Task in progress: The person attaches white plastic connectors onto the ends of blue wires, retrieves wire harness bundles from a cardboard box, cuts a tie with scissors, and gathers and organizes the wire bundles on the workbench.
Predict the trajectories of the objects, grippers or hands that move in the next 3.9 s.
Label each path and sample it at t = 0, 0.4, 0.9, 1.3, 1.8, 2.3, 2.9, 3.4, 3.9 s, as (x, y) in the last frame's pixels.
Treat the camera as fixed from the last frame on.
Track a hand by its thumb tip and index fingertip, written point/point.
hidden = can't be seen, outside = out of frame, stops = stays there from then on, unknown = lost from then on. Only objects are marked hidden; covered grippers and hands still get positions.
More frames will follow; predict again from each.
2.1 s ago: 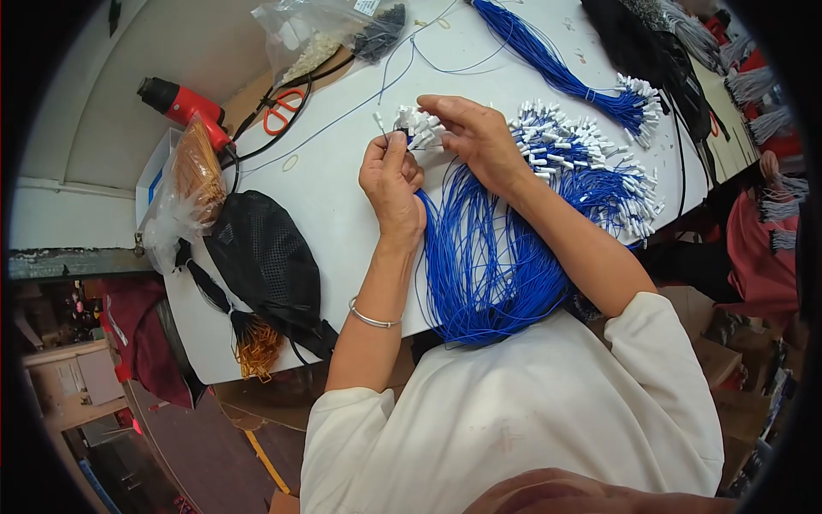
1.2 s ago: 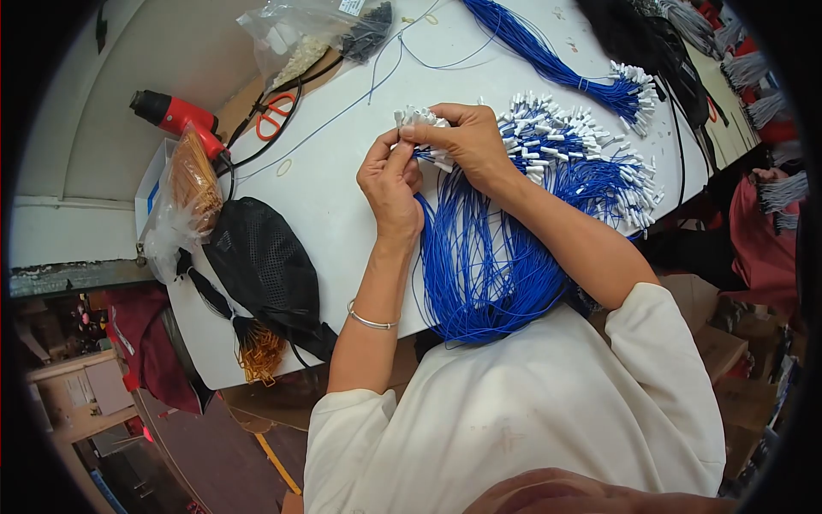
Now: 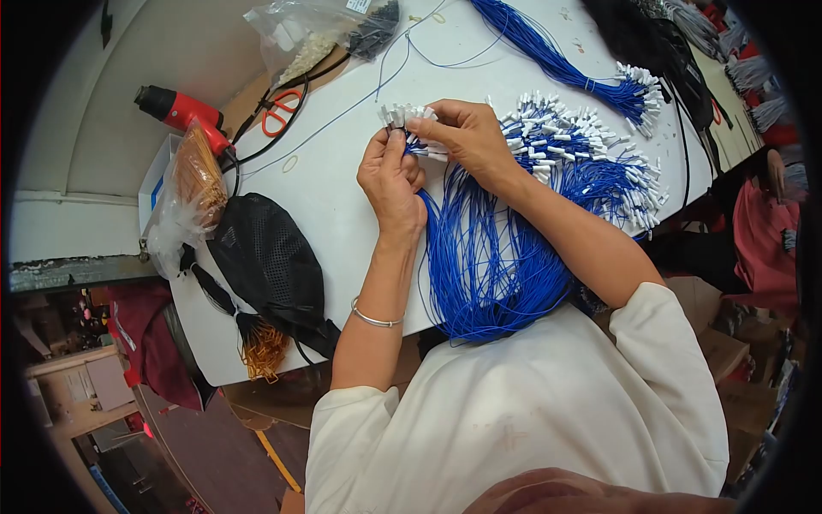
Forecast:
large blue wire bundle with white connectors: (516, 234) (513, 236) (504, 252) (515, 251) (526, 242) (511, 242) (541, 213) (505, 232) (517, 235)
left hand: (395, 133)/(402, 126) (404, 141)/(400, 124) (389, 167)/(350, 135) (419, 197)/(427, 189) (410, 189)/(415, 177) (427, 202)/(418, 180) (484, 231)/(480, 183) (406, 192)/(409, 171) (457, 293)/(396, 260)
right hand: (414, 122)/(411, 128) (428, 112)/(429, 67) (402, 175)/(351, 130) (356, 140)/(366, 155) (344, 135)/(366, 149) (375, 114)/(378, 133) (410, 74)/(424, 76) (391, 95)/(387, 86) (488, 127)/(454, 86)

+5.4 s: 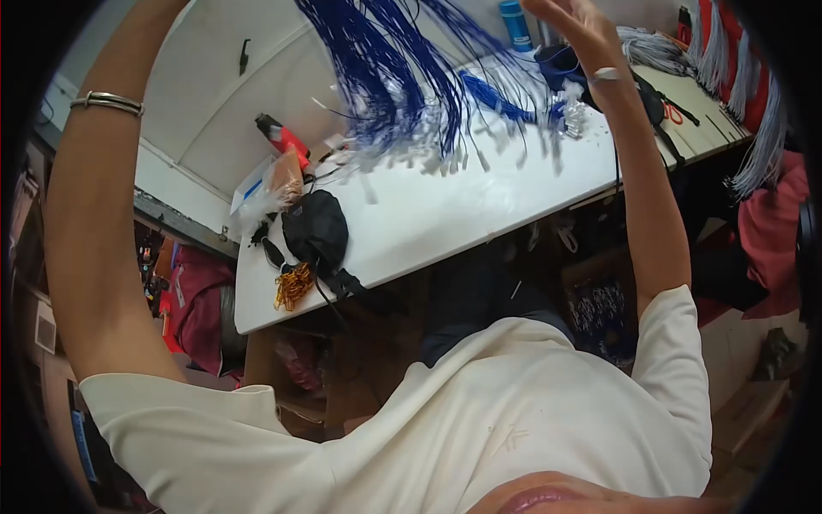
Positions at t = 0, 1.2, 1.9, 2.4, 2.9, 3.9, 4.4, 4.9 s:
large blue wire bundle with white connectors: hidden hidden hidden (447, 142) (438, 150) (432, 132) (427, 124) (421, 108)

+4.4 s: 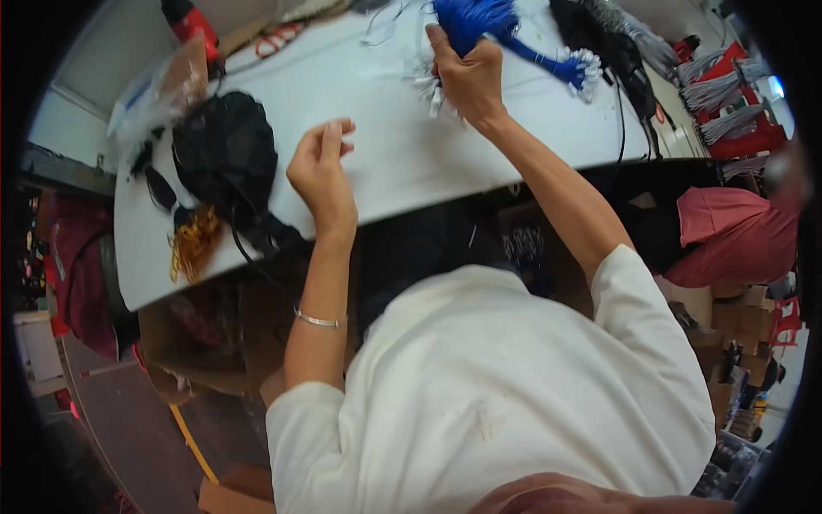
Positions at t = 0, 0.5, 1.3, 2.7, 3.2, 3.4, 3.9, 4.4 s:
large blue wire bundle with white connectors: (469, 26) (491, 5) (486, 9) (471, 22) (470, 22) (462, 25) (475, 20) (471, 39)
left hand: (336, 133)/(348, 132) (368, 88)/(393, 80) (424, 50)/(399, 12) (351, 117)/(370, 109) (352, 118)/(373, 111) (345, 124)/(364, 115) (358, 83)/(367, 75) (484, 2)/(488, 25)
right hand: (428, 46)/(439, 79) outside (495, 23)/(479, 4) (483, 23)/(454, 21) (519, 30)/(492, 16) (472, 28)/(444, 33) (458, 35)/(462, 52) (452, 71)/(459, 79)

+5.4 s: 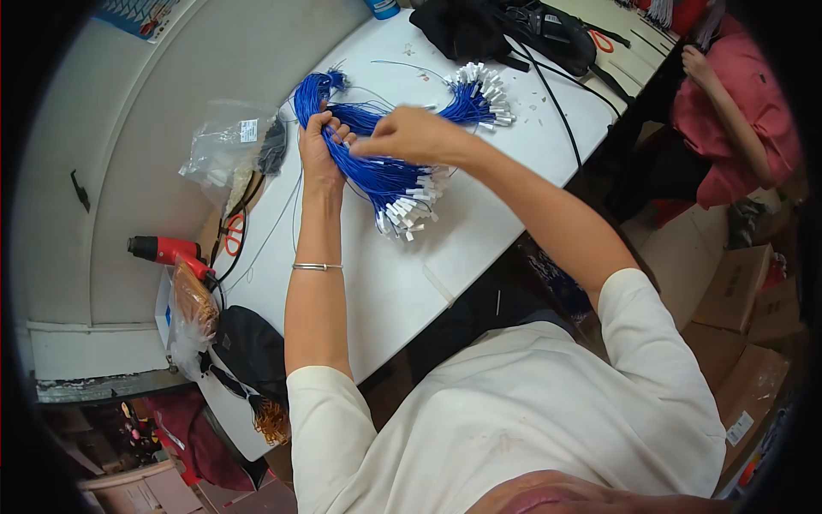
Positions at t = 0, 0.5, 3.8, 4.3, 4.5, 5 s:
large blue wire bundle with white connectors: (344, 152) (322, 149) outside (375, 19) (362, 37) (340, 69)
loose blue wire strands: hidden hidden (407, 64) (356, 118) (337, 141) (296, 198)
left hand: (330, 112)/(328, 98) (311, 113)/(313, 93) (417, 63)/(414, 66) unknown
right hand: (359, 163)/(388, 164) (363, 105)/(366, 104) outside unknown

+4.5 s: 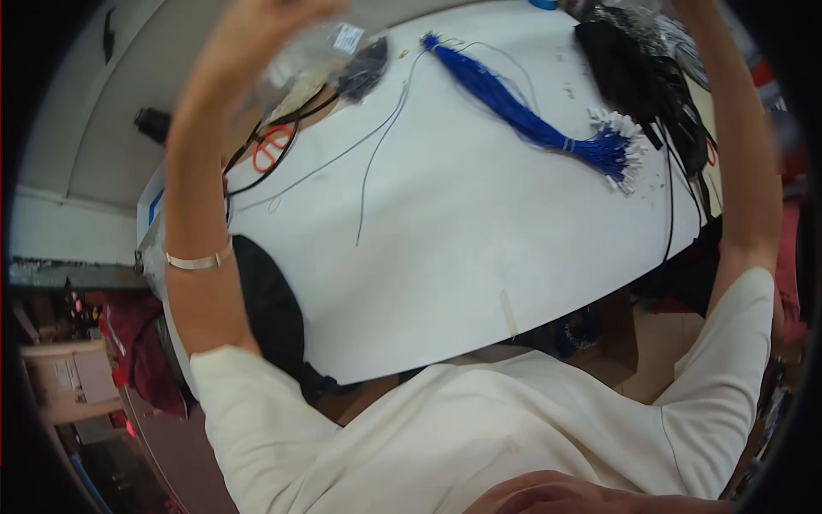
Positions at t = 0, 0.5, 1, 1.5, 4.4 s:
large blue wire bundle with white connectors: (548, 20) (483, 30) (495, 30) stops
slim tied blue wire bundle with white connectors: (524, 120) (524, 120) (514, 111) (505, 134) (468, 52)
loose blue wire strands: (458, 98) (371, 137) (351, 129) (352, 142) (376, 193)

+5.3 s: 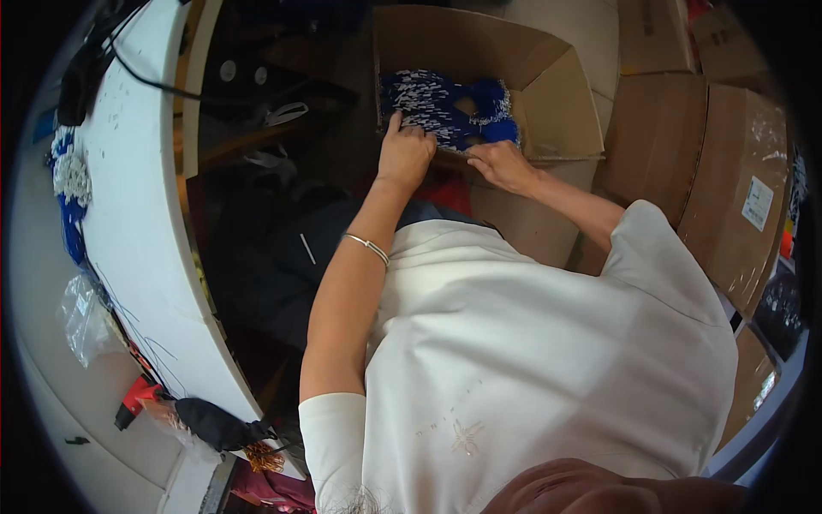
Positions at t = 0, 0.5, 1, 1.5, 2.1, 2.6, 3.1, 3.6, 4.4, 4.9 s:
open cardboard box: (482, 93) (537, 135) (545, 146) (559, 172) (524, 139) (455, 128) (446, 133) stops
blue wire harness bunch with white and metal tips: (424, 93) (494, 98) (497, 93) (525, 129) (572, 156) (603, 120) (563, 136) (557, 98) (676, 147) (150, 506)
left hand: (420, 145)/(422, 140) (486, 213)/(482, 215) (485, 225)/(481, 229) (491, 226)/(489, 231) (459, 177)/(455, 179) (401, 186)/(401, 180) (420, 151)/(414, 140) (414, 127)/(419, 132) (430, 201)/(411, 134) outside/(139, 484)
right hand: (475, 161)/(475, 159) (458, 101)/(468, 67) (449, 76)/(458, 46) (534, 127)/(542, 95) (575, 132)/(603, 95) (635, 86)/(662, 51) unknown

